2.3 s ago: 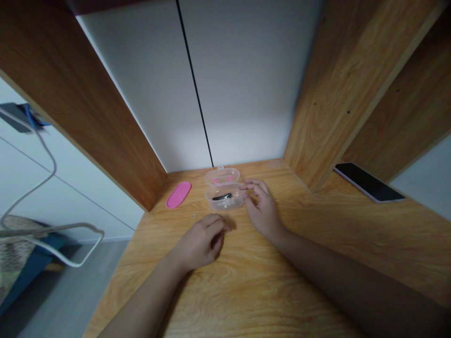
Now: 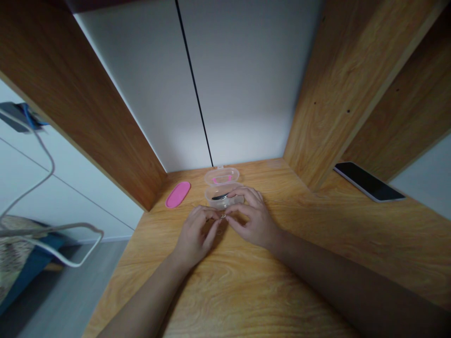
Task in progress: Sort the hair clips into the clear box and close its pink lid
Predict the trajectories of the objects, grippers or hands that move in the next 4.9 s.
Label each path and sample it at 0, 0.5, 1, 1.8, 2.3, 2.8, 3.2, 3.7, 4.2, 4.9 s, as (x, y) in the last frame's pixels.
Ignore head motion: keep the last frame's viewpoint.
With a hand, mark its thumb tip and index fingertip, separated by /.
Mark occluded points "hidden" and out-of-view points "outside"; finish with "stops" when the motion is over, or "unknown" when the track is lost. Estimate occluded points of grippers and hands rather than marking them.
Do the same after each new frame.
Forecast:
left hand: (218, 223)/(219, 223) (221, 223)/(221, 221) (220, 223)/(219, 221) (220, 224)/(219, 223) (220, 222)/(218, 222) (219, 223)/(226, 221) (219, 220)/(221, 224) (218, 220)/(216, 227) (184, 203)/(174, 194) (187, 202)/(184, 206)
right hand: (229, 215)/(228, 215) (229, 214)/(226, 215) (228, 217)/(221, 215) (225, 220)/(219, 216) (225, 218)/(222, 215) (225, 219)/(223, 217) (225, 220)/(223, 217) (227, 223)/(226, 221) (228, 223)/(226, 220) (228, 228)/(230, 222)

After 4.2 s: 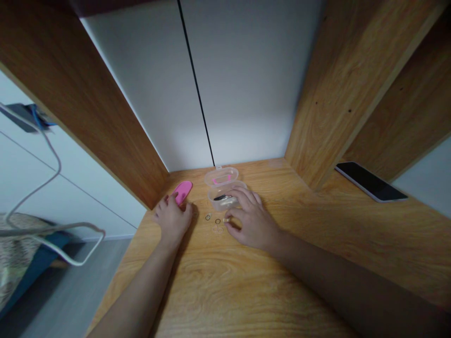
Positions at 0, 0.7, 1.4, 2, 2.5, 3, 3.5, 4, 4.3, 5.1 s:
pink oval lid: (182, 192) (187, 194) (193, 178) (228, 197) (226, 196) (223, 192) stops
left hand: (186, 202)/(176, 194) (189, 201)/(186, 205) (188, 197)/(189, 197) (209, 212)/(212, 208) (208, 211)/(207, 203) (207, 207)/(210, 199) (208, 205)/(210, 200) (213, 209)/(214, 190) (215, 211)/(217, 193) (214, 214)/(220, 195)
right hand: (229, 221)/(227, 219) (229, 227)/(231, 221) (231, 213)/(227, 205) (250, 192)/(243, 183) (248, 192)/(241, 183) (237, 201)/(241, 176) (236, 199)/(237, 180) (239, 196)/(241, 180) (238, 199)/(242, 184) (233, 206)/(235, 182)

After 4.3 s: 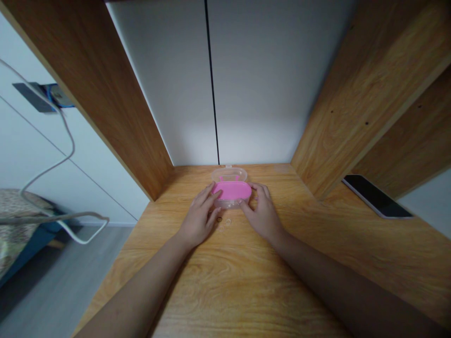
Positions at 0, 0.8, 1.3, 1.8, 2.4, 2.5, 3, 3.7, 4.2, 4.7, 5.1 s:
small dark ring: (210, 215) (210, 215) (210, 215) (210, 215) (210, 215) (210, 215) (210, 215) (213, 216) (215, 219) (215, 222) (216, 224)
left hand: (218, 209)/(222, 192) (217, 212)/(225, 193) (217, 212)/(223, 191) (214, 210)/(215, 186) (210, 209)/(213, 187) (201, 208)/(207, 190) (210, 214)/(209, 211) (215, 217)/(215, 216) (217, 218)/(216, 220) (215, 215)/(213, 218) (200, 208)/(205, 209)
right hand: (242, 199)/(248, 185) (237, 206)/(241, 182) (238, 207)/(240, 182) (241, 205)/(241, 182) (241, 207)/(241, 183) (243, 205)/(242, 183) (232, 222)/(232, 224) (233, 222)/(233, 224) (231, 227)/(225, 226) (232, 227)/(231, 226) (233, 227)/(229, 223)

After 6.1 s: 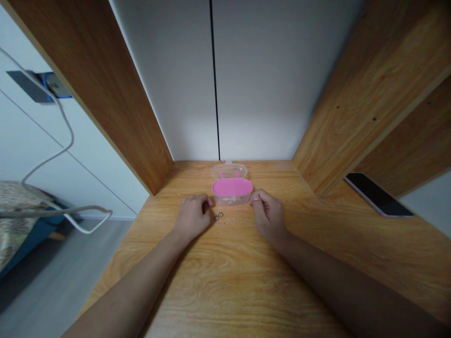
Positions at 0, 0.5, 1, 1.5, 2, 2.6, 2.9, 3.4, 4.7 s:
small silver ring: (230, 221) hidden hidden hidden hidden (225, 214) (222, 208) (225, 203) (234, 199)
left hand: (203, 210)/(211, 208) (209, 213)/(217, 217) (209, 214)/(219, 218) (201, 208)/(209, 210) (203, 210)/(211, 213) (223, 215)/(224, 217) (218, 207)/(219, 210) (220, 206)/(223, 206) (216, 202)/(218, 201)
right hand: (254, 197)/(254, 208) (232, 221)/(231, 216) (230, 221)/(231, 222) (230, 221)/(232, 222) (228, 221)/(231, 222) (229, 215)/(231, 215) (228, 222)/(227, 219) (229, 220)/(227, 221) (240, 203)/(238, 198)

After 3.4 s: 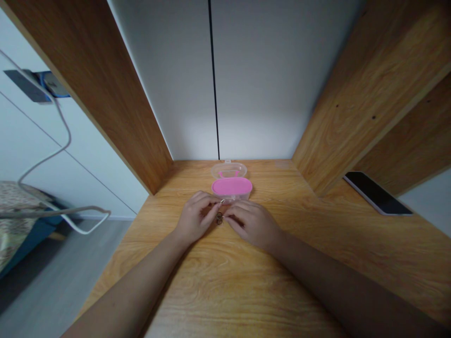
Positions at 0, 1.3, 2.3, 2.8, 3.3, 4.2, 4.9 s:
small silver ring: (224, 202) (233, 198) (231, 201) (226, 207) stops
left hand: (219, 205)/(223, 205) (215, 201)/(217, 201) (220, 203)/(216, 198) (223, 210)/(221, 205) (222, 210)/(222, 206) (224, 211)/(225, 211) (224, 211)/(224, 213)
right hand: (229, 219)/(226, 220) (239, 202)/(237, 197) (237, 203)/(234, 202) (234, 208)/(226, 208) (230, 210)/(224, 205) (232, 208)/(227, 206) (232, 211)/(223, 205)

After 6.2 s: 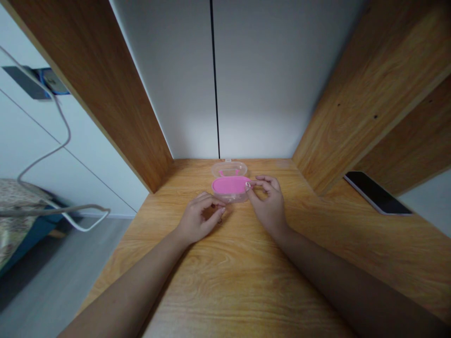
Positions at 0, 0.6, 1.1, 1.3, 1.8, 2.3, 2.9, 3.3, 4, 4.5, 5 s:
left hand: (223, 210)/(225, 209) (223, 210)/(224, 208) (214, 202)/(218, 201) (211, 214)/(220, 209) (216, 220)/(222, 216) (221, 223)/(228, 225) (214, 217)/(219, 218) (213, 220)/(222, 216) (219, 224)/(221, 226) (227, 218)/(225, 216) (228, 217)/(225, 216)
right hand: (249, 187)/(249, 185) (248, 188)/(248, 184) (253, 187)/(248, 183) (253, 191)/(246, 186) (247, 203)/(237, 205) (246, 205)/(235, 206) (244, 207)/(235, 208) (244, 206)/(234, 207) (244, 206)/(234, 207) (235, 210)/(229, 208) (232, 212)/(228, 211)

